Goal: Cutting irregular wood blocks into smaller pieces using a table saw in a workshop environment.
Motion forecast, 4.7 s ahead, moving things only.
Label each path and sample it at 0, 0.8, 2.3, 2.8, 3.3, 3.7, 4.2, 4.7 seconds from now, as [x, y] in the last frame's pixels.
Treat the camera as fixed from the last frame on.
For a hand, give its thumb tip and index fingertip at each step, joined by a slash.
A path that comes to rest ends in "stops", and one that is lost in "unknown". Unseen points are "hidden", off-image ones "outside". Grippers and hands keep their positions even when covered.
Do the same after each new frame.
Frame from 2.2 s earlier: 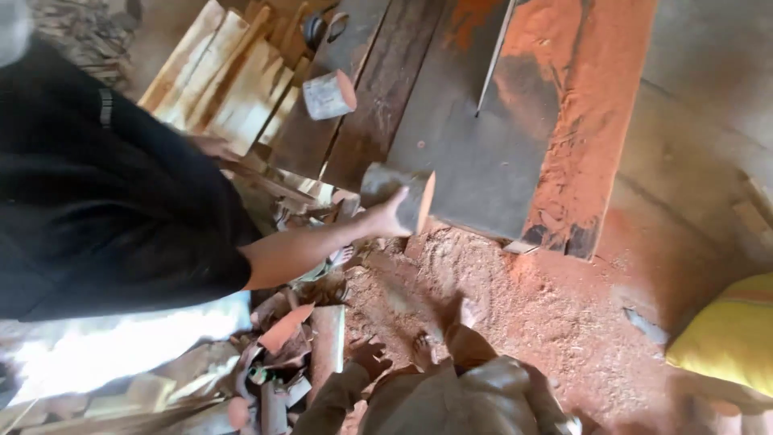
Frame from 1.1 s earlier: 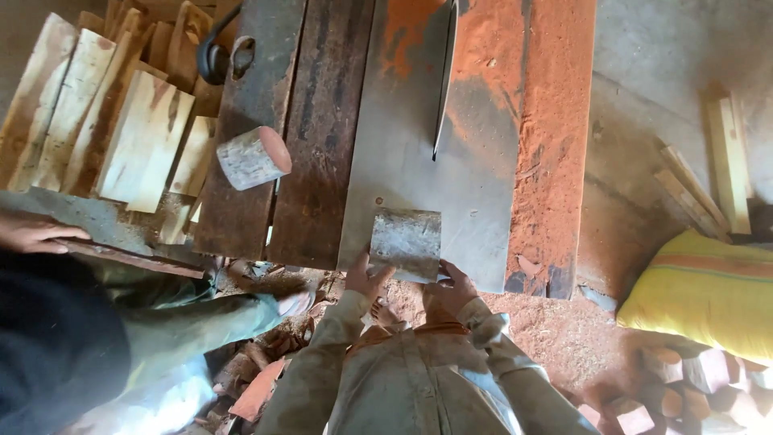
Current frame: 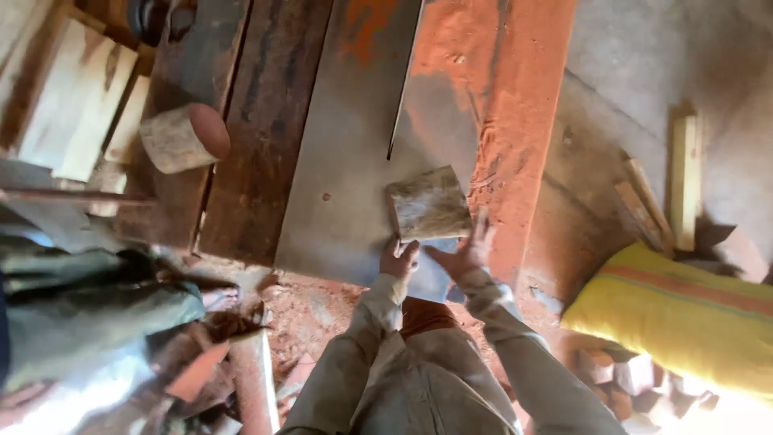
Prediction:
short log block with grey bark: [429, 205] [434, 171] [435, 147] [434, 140] [440, 130] [442, 149] [427, 218] [423, 187]
left hand: [421, 240]/[398, 233] [432, 215]/[415, 211] [412, 197]/[410, 196] [429, 184]/[413, 182] [416, 176]/[416, 182] [426, 182]/[401, 184] [426, 246]/[394, 226] [423, 229]/[398, 209]
right hand: [423, 248]/[482, 203] [416, 212]/[466, 150] [415, 187]/[462, 127] [413, 182]/[463, 122] [418, 170]/[468, 111] [420, 191]/[469, 149] [430, 238]/[465, 197] [429, 232]/[454, 165]

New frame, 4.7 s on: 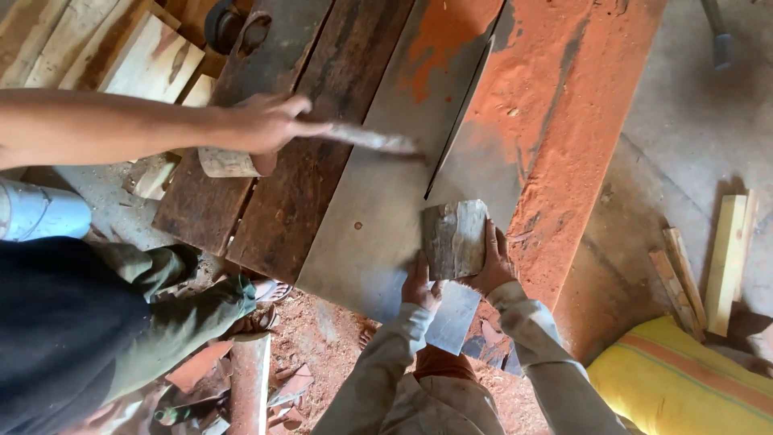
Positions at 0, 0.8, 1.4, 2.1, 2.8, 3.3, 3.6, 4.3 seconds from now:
short log block with grey bark: [455, 239] [462, 218] [463, 213] [466, 212] [446, 254] [446, 232] [446, 229] [444, 213]
left hand: [447, 276]/[424, 252] [449, 261]/[430, 234] [451, 254]/[431, 226] [450, 249]/[433, 229] [441, 284]/[420, 277] [449, 259]/[442, 269] [455, 252]/[465, 265] [449, 237]/[456, 252]
right hand: [454, 282]/[488, 219] [452, 264]/[488, 195] [453, 258]/[490, 192] [443, 248]/[495, 194] [437, 300]/[483, 238] [450, 282]/[478, 208] [463, 273]/[468, 202] [458, 254]/[463, 187]

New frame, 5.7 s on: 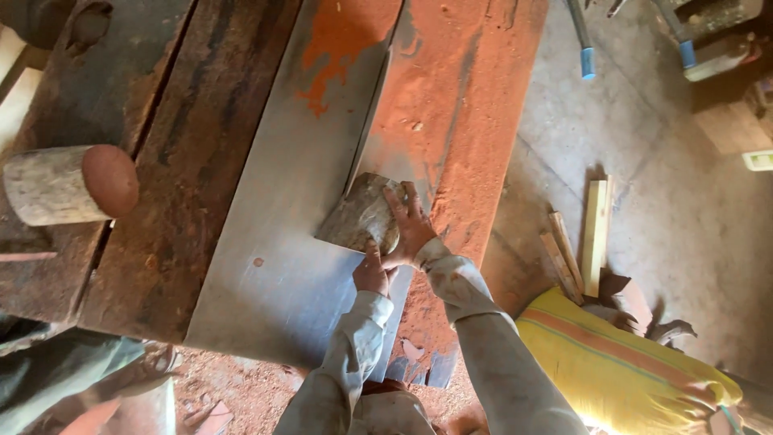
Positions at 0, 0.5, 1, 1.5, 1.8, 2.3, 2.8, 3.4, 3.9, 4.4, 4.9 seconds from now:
short log block with grey bark: [362, 215] [364, 204] [369, 191] [374, 175] [386, 193] [385, 250] [377, 241] [376, 235] [376, 232] [375, 228] [376, 221]
left hand: [375, 239]/[377, 249] [376, 227]/[377, 241] [378, 215]/[380, 228] [383, 198]/[384, 213] [397, 225]/[382, 230] [369, 279]/[352, 277] [364, 270]/[349, 272] [364, 265]/[353, 266] [363, 261]/[353, 262] [367, 260]/[357, 260] [369, 255]/[360, 254]
right hand: [376, 266]/[384, 189] [378, 253]/[388, 179] [379, 237]/[391, 161] [384, 221]/[395, 144] [389, 244]/[415, 170] [387, 270]/[420, 236] [373, 266]/[417, 222] [367, 262]/[415, 212] [368, 260]/[413, 207] [371, 254]/[412, 202] [373, 248]/[414, 197]

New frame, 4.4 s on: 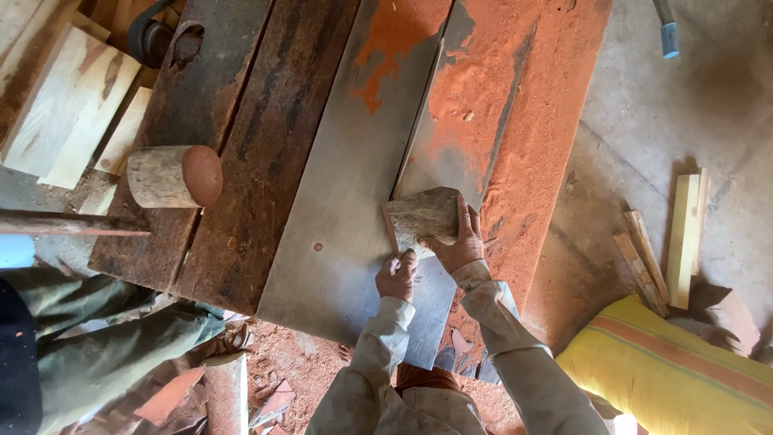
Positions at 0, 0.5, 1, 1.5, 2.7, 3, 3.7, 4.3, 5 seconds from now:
short log block with grey bark: [423, 220] [423, 213] [425, 209] [426, 202] [434, 185] [439, 240] [420, 265] [421, 234] [422, 225]
left hand: [415, 252]/[405, 252] [417, 247]/[409, 246] [419, 242]/[410, 241] [422, 235]/[413, 235] [424, 217]/[412, 220] [406, 264]/[401, 253] [414, 292]/[415, 297] [410, 258]/[421, 265] [414, 252]/[416, 254]
right hand: [417, 244]/[459, 193] [420, 238]/[461, 188] [422, 232]/[462, 183] [424, 225]/[464, 177] [428, 206]/[469, 159] [431, 272]/[476, 225] [416, 312]/[455, 249] [412, 271]/[456, 213] [415, 256]/[454, 207]

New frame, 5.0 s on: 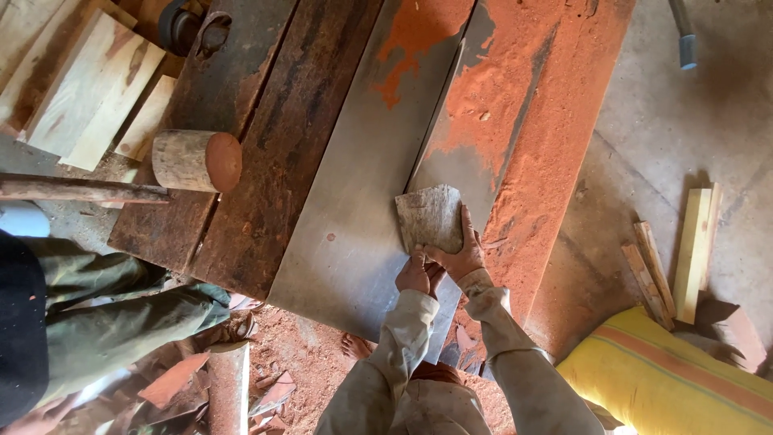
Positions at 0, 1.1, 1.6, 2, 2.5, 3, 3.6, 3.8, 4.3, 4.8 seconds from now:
short log block with grey bark: [430, 220] [432, 214] [433, 210] [434, 208] [439, 200] [438, 220] [445, 422] outside outside outside
left hand: [420, 247]/[422, 250] [421, 240]/[421, 242] [422, 237]/[423, 237] [423, 234]/[423, 236] [426, 225]/[426, 230] [416, 251]/[428, 250] outside/[430, 387] outside outside outside
right hand: [422, 249]/[463, 203] [426, 240]/[467, 195] [427, 235]/[468, 192] [428, 231]/[469, 189] [431, 223]/[472, 181] [433, 246]/[478, 207] outside outside outside outside

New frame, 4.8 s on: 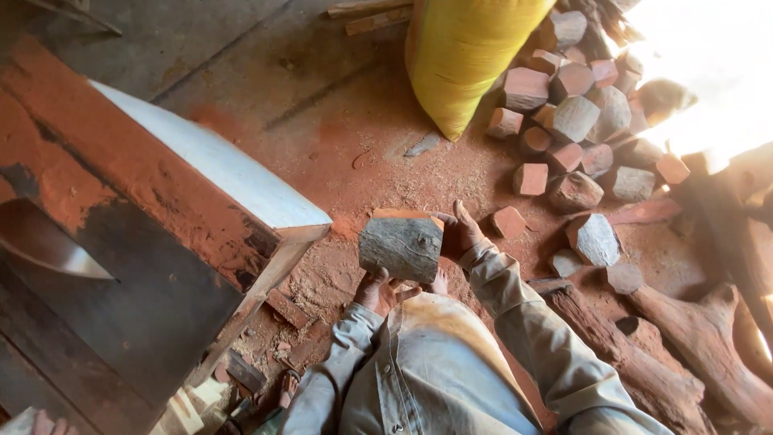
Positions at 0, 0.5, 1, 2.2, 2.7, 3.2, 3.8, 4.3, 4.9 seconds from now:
short log block with grey bark: [401, 245] [284, 265] [230, 276] [191, 294] [253, 274] [473, 186] hidden hidden hidden
short round log with pale bark and red end: [24, 425] [24, 425] [24, 425] [24, 425] [24, 425] [24, 425] [24, 425] [24, 425] [182, 284]
left hand: [385, 273]/[388, 258] [273, 287]/[279, 284] [240, 308]/[254, 308] [253, 304]/[257, 307] [173, 386]/[202, 363] [349, 296]/[342, 280] [288, 334]/[271, 334] [212, 336]/[200, 343] [217, 295]/[221, 298]
right hand: [457, 199]/[420, 215] [280, 250]/[282, 226] [227, 247]/[228, 227] [193, 316]/[125, 297] [236, 310]/[192, 269] [454, 223]/[440, 159] [346, 256]/[346, 211] [215, 335]/[201, 293] [204, 303]/[176, 256]

